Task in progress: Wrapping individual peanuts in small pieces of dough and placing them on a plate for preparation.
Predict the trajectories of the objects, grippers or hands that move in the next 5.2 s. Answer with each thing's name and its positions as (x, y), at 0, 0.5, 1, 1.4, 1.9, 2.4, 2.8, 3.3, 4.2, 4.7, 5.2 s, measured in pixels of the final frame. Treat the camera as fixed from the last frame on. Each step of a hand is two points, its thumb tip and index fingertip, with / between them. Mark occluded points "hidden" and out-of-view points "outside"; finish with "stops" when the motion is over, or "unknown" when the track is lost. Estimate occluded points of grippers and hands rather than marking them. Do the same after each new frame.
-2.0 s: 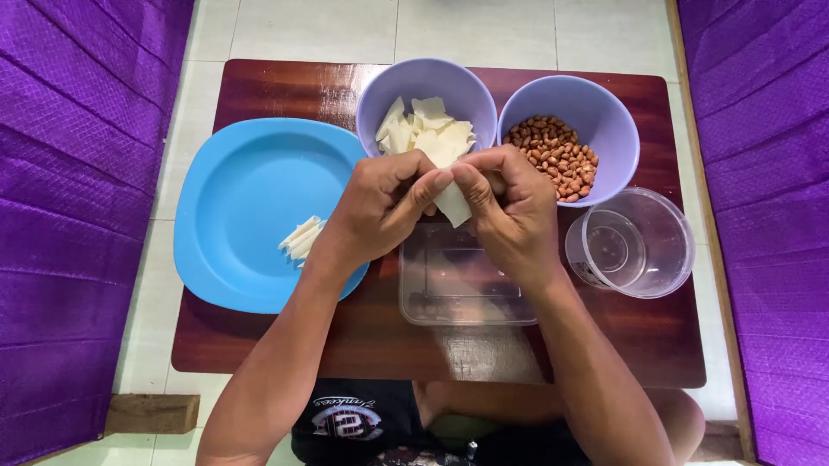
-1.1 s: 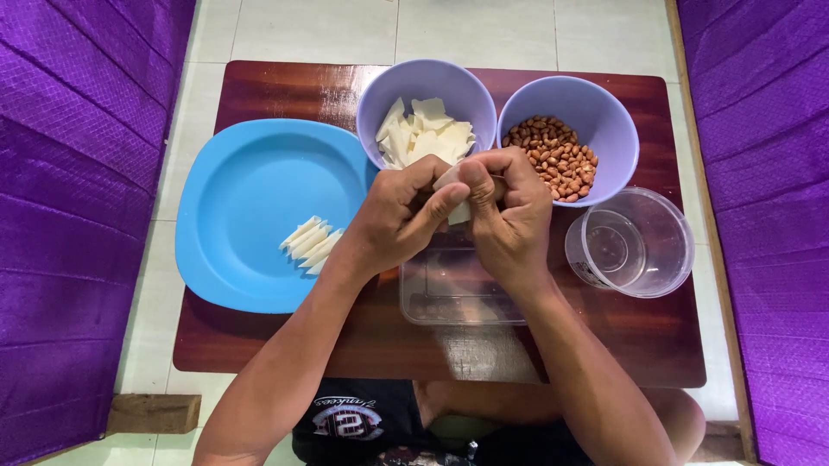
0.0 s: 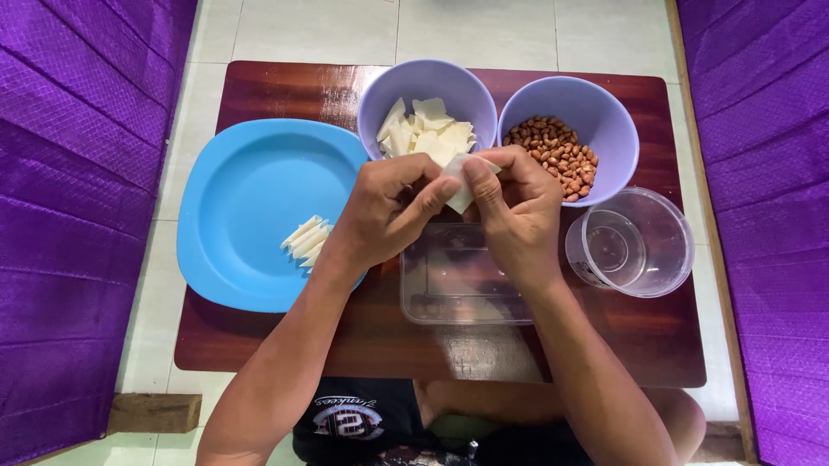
pale dough wrapper piece: (464, 181) (447, 175) (452, 175) (453, 176) (462, 182) (457, 182) (457, 186) (459, 186) (476, 272) stops
left hand: (452, 177)/(438, 207) (440, 169)/(431, 196) (438, 161)/(437, 196) (441, 166)/(446, 192) (452, 161)/(454, 202) (439, 162)/(433, 206) (448, 164)/(446, 198) (443, 167)/(446, 198) (487, 210)/(479, 231) (493, 180)/(518, 155) (497, 176)/(523, 162)
right hand: (471, 160)/(465, 164) (469, 162)/(463, 164) (476, 159)/(467, 165) (474, 160)/(465, 170) (505, 155)/(455, 164) (483, 155)/(461, 171) (473, 161)/(469, 183) (479, 159)/(477, 173) (493, 239)/(485, 236) (564, 201)/(552, 175) (554, 161)/(550, 171)

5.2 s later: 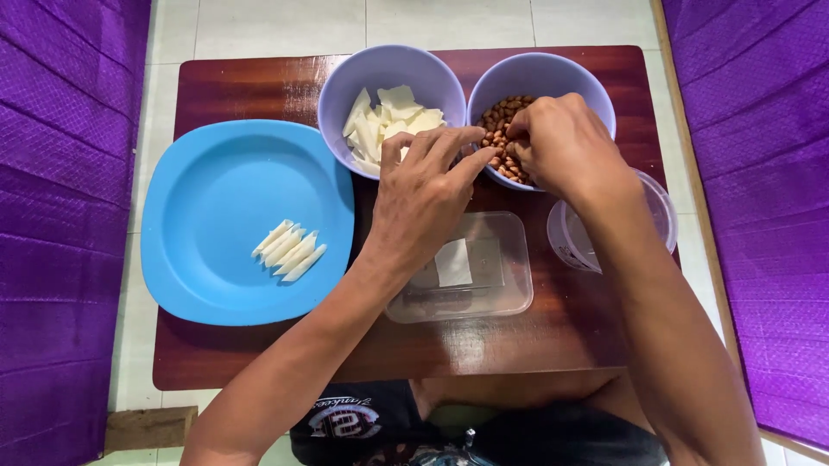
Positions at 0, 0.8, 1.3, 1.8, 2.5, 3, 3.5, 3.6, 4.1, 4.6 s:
pale dough wrapper piece: (453, 263) (456, 248) (451, 248) (451, 244) (446, 244) (445, 242) stops
left hand: (467, 163)/(492, 147) (447, 263)/(432, 265) (448, 269)/(442, 266) (452, 268)/(448, 266) (445, 265)/(444, 262) (444, 262)/(443, 261) (442, 260)/(441, 258) stops
right hand: (526, 144)/(523, 154) (474, 266)/(460, 259) (460, 265)/(456, 258) (460, 269)/(454, 259) (454, 267)/(451, 261) (454, 264)/(453, 260) (461, 265)/(451, 261) (461, 264)/(451, 258) (453, 258)/(452, 255) (455, 258)/(450, 255)

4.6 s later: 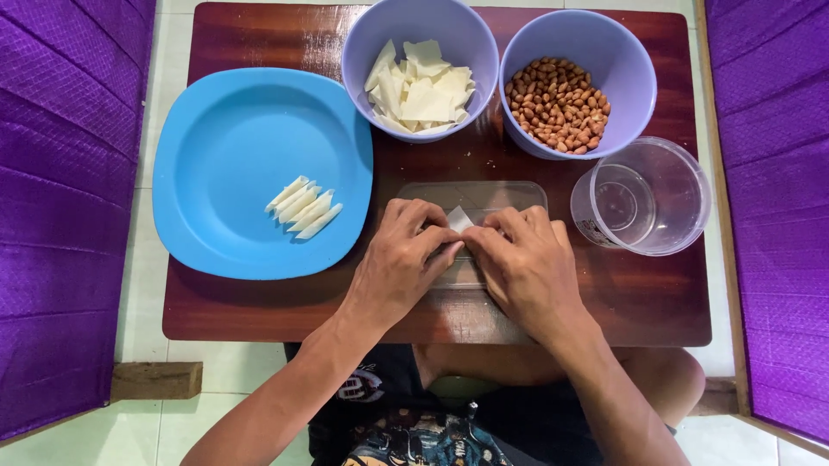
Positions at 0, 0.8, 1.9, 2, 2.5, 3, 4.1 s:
pale dough wrapper piece: (460, 221) (459, 223) (455, 226) (452, 225) (459, 221) (445, 219) (511, 203)
left hand: (458, 243)/(453, 240) (455, 236)/(450, 236) (451, 233)/(447, 229) (451, 232)/(445, 224) (447, 230)/(445, 229) (414, 223)/(443, 203) (510, 216)/(506, 214)
right hand: (473, 241)/(468, 239) (477, 238)/(466, 236) (471, 230)/(462, 228) (471, 232)/(461, 228) (468, 229)/(459, 226) (459, 220)/(461, 218) (587, 217)/(638, 167)

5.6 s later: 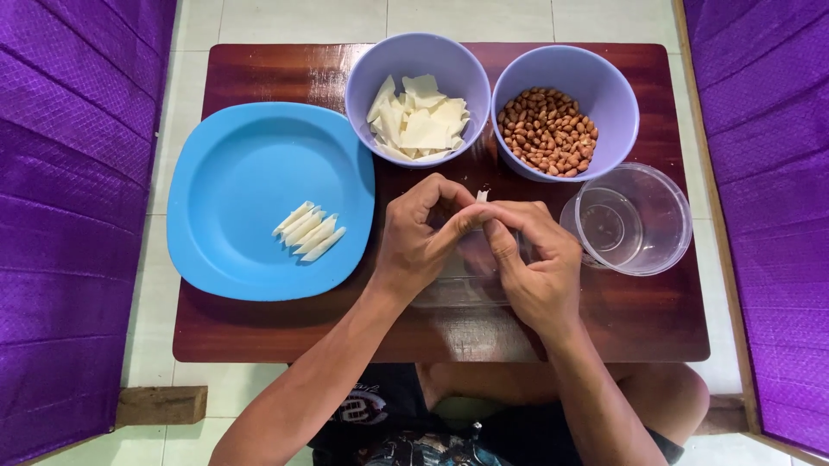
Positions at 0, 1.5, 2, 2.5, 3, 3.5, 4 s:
pale dough wrapper piece: (482, 199) (493, 172) (488, 185) (483, 197) (478, 209) stops
left hand: (488, 208)/(477, 210) (480, 190)/(486, 189) (479, 205)/(481, 192) (472, 210)/(478, 199) (469, 212)/(474, 202) stops
right hand: (486, 220)/(474, 211) (488, 186)/(480, 182) (470, 219)/(472, 209) (473, 213)/(474, 207) (486, 212)/(487, 205) (497, 203)/(501, 198) (476, 219)/(480, 203)

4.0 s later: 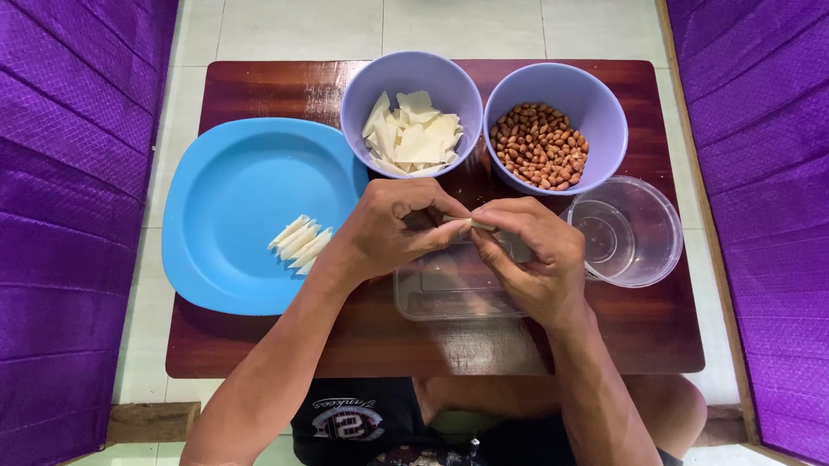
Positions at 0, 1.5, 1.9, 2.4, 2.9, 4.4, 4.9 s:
pale dough wrapper piece: (477, 224) hidden (472, 219) (474, 221) (477, 223) (269, 221) (271, 228)
left hand: (464, 224)/(466, 217) (464, 230)/(474, 217) (454, 219)/(461, 212) (462, 227)/(469, 220) (462, 227)/(471, 218) (259, 221)/(261, 217) (260, 226)/(262, 223)
right hand: (471, 231)/(474, 216) (471, 234)/(475, 226) (485, 227)/(488, 220) (471, 231)/(475, 220) (480, 227)/(484, 219) (280, 212)/(287, 215) (281, 211)/(294, 219)

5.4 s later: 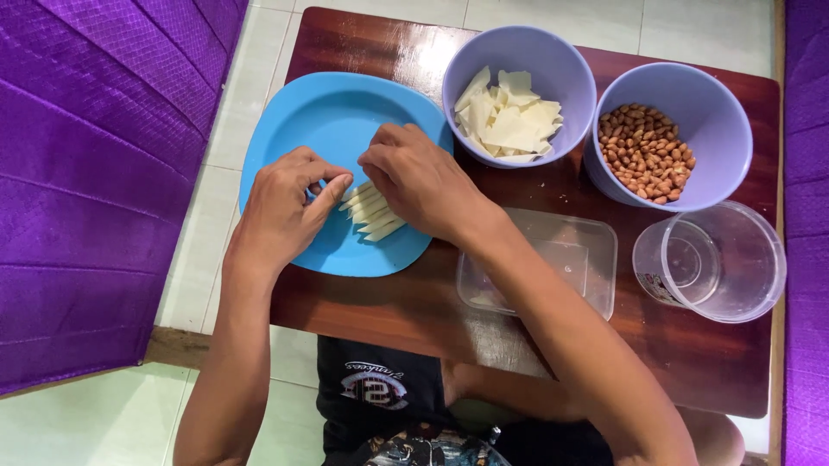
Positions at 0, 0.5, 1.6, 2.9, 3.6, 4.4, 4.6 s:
flat pale dough piece: (513, 129) hidden (529, 141) (523, 148) (534, 159) (536, 157) (528, 157)
left hand: (345, 176)/(344, 177) (463, 81)/(481, 62) (538, 132)/(534, 139) (519, 138)/(540, 104) (541, 146)/(555, 131) (540, 157)/(550, 136) (534, 145)/(551, 131)
right hand: (373, 169)/(380, 179) (498, 125)/(503, 102) (531, 167)/(553, 124) (576, 141)/(589, 125) (561, 155)/(560, 144) (558, 157)/(583, 113) (569, 156)/(565, 143)

